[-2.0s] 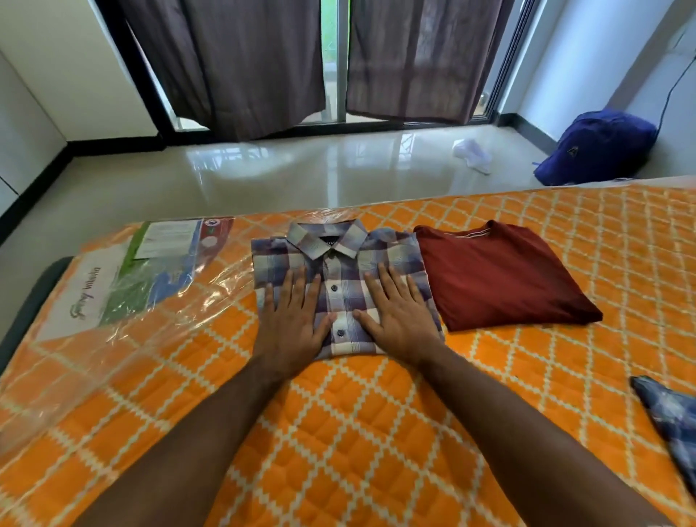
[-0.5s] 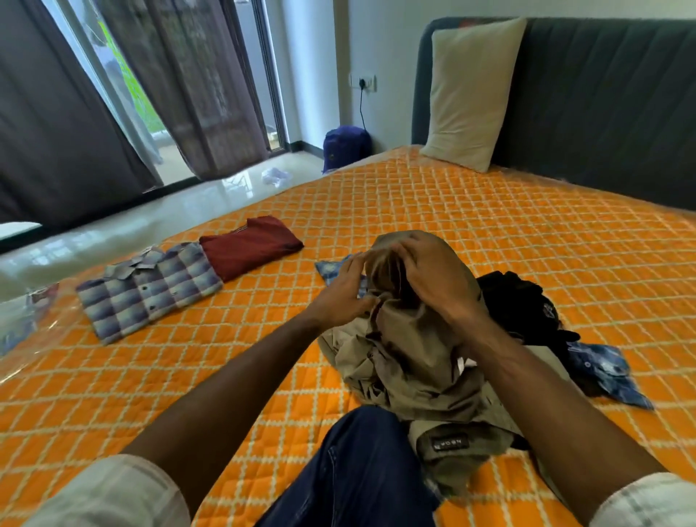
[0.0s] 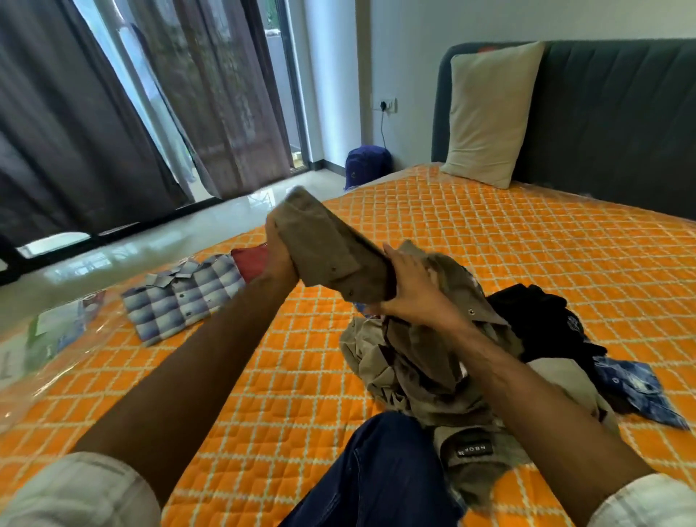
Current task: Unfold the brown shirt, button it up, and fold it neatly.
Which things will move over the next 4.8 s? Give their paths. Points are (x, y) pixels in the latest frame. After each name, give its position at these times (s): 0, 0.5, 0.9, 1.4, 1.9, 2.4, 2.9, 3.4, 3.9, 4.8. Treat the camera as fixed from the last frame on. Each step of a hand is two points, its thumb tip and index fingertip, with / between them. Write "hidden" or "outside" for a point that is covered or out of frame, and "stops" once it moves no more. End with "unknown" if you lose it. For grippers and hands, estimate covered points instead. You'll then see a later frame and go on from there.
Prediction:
brown button-up shirt: (397, 299) (296, 291) (149, 250) (157, 386) (194, 403) (174, 397) (193, 359) (182, 382) (186, 382) (177, 391)
dark blue plaid shirt: (443, 308) (443, 308) (443, 308) (443, 308) (443, 308) (427, 316) (424, 300) (384, 322) stops
khaki trousers: (484, 429) (484, 429) (484, 429) (484, 429) (484, 429) (433, 399) (422, 382) (358, 396) stops
right hand: (371, 299)/(378, 248) (239, 218)/(218, 193) (242, 270)/(236, 258) (192, 355)/(176, 331) (274, 399)/(271, 360) (392, 347)/(386, 312) (400, 330)/(388, 327) (341, 362)/(346, 335) (222, 417)/(216, 374) (250, 416)/(244, 406)

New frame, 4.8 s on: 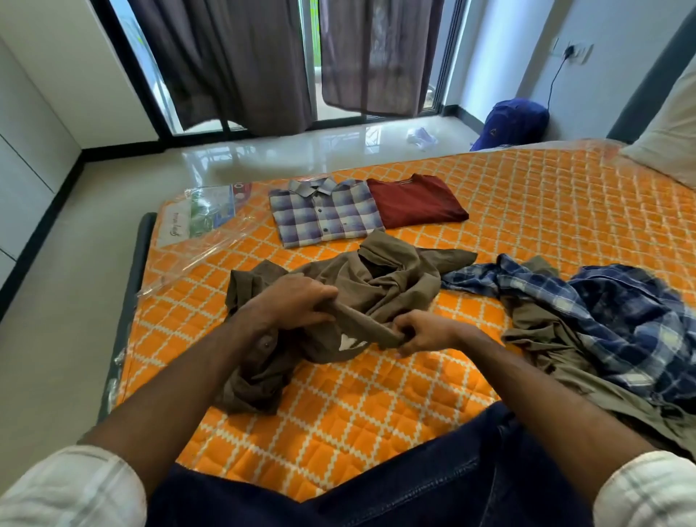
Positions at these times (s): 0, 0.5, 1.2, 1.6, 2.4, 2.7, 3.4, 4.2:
brown button-up shirt: (337, 304) (320, 315) (309, 311) (306, 316) (293, 257) (292, 196) (318, 181) (259, 212)
left hand: (330, 312)/(328, 303) (275, 276)/(268, 278) (233, 263)/(229, 261) (220, 281)/(215, 278) (176, 150)/(187, 160) outside outside outside
right hand: (395, 352)/(390, 341) (387, 327)/(387, 312) (409, 287)/(401, 297) (375, 362)/(394, 336) (425, 161)/(431, 160) (448, 73)/(424, 53) outside outside

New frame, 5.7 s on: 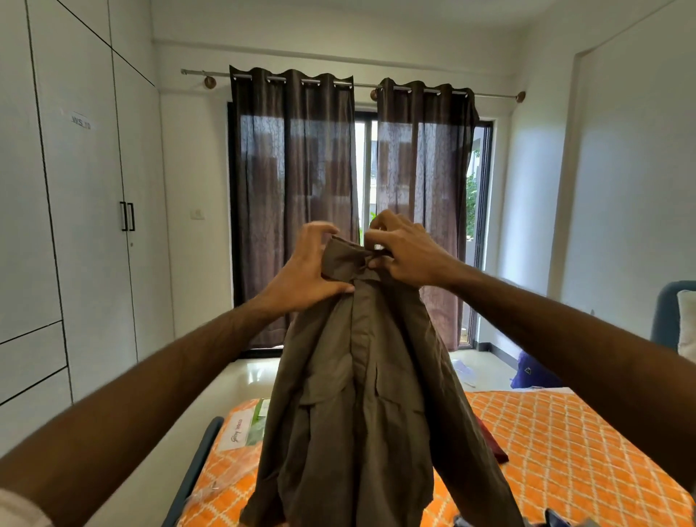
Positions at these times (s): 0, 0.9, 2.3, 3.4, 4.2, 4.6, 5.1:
brown button-up shirt: (359, 397) (362, 354) outside outside outside outside outside
left hand: (352, 286)/(341, 238) (296, 299)/(292, 300) (294, 464)/(302, 446) outside outside outside outside
right hand: (370, 263)/(371, 255) (439, 251)/(430, 245) (369, 430)/(369, 414) outside outside outside outside

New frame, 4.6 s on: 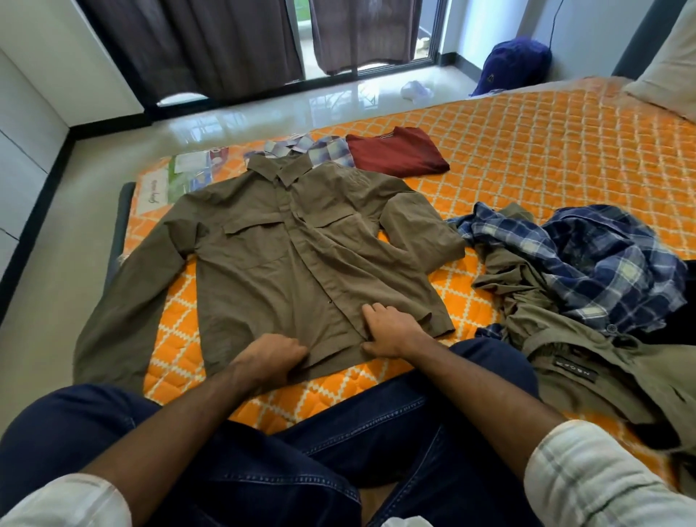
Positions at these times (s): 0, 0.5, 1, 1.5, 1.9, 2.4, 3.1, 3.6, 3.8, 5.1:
brown button-up shirt: (299, 261) (293, 265) (288, 263) (288, 265) (285, 273) (293, 266) (303, 268) (306, 269) (306, 270) (301, 268)
left hand: (292, 366)/(300, 358) (272, 380)/(268, 338) (254, 376)/(252, 349) (194, 376)/(195, 378) (249, 365)/(243, 362) (324, 318)/(308, 313) (326, 322)/(299, 315) (306, 329)/(302, 320) (307, 327)/(303, 325) (309, 296)/(291, 293)
right hand: (363, 345)/(366, 316) (339, 330)/(338, 314) (314, 352)/(305, 342) (311, 363)/(304, 362) (308, 340)/(309, 326) (348, 308)/(346, 311) (347, 308)/(348, 302) (325, 330)/(328, 321) (319, 326)/(322, 319) (315, 292)/(330, 284)

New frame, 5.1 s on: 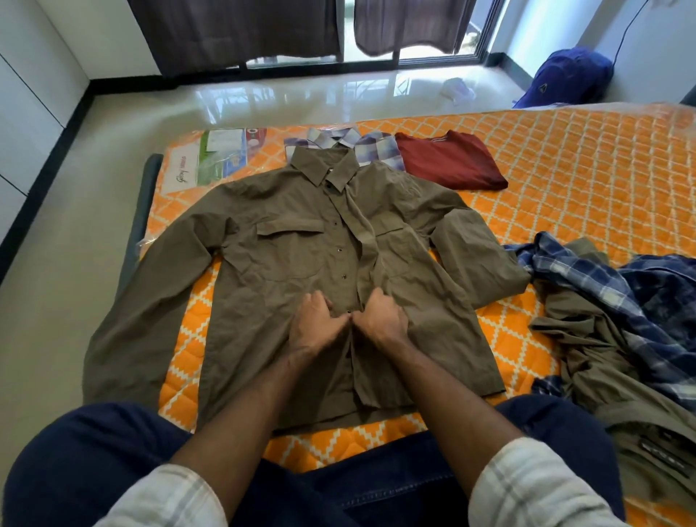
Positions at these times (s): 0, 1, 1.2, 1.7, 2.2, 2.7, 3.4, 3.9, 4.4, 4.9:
left hand: (350, 317)/(328, 309) (340, 314)/(339, 316) (341, 315)/(341, 316) (337, 295)/(340, 296) (352, 279)/(336, 275) (347, 278)/(326, 271) (339, 285)/(338, 283) (333, 270)/(335, 269) (347, 252)/(325, 245) (347, 251)/(324, 246)
right hand: (356, 312)/(372, 304) (347, 315)/(350, 316) (348, 317)/(350, 317) (349, 270)/(360, 277) (350, 267)/(360, 273) (361, 279)/(365, 279) (342, 277)/(346, 282) (344, 250)/(360, 255) (355, 246)/(368, 238) (357, 244)/(359, 246)

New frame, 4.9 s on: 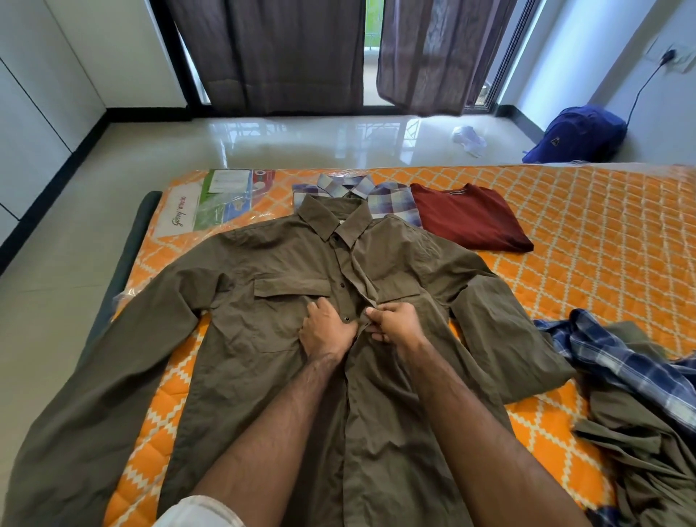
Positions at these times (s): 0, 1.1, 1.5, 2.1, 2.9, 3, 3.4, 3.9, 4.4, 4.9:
brown button-up shirt: (348, 359) (346, 360) (343, 351) (347, 343) (343, 341) (343, 342) (342, 342) (342, 343) (341, 336) (339, 336)
left hand: (355, 319)/(329, 311) (346, 329)/(345, 326) (330, 306)/(336, 303) (356, 289)/(326, 280) (336, 285)/(332, 288) (337, 284)/(331, 289) (339, 291)/(338, 292) (337, 294)/(338, 291) (334, 284)/(337, 284) (347, 264)/(320, 255)
right hand: (367, 312)/(369, 314) (346, 324)/(348, 328) (346, 292)/(356, 289) (367, 290)/(376, 282) (349, 291)/(350, 283) (348, 293)/(348, 285) (345, 289)/(348, 282) (348, 287)/(352, 282) (351, 274)/(354, 269) (359, 263)/(366, 263)

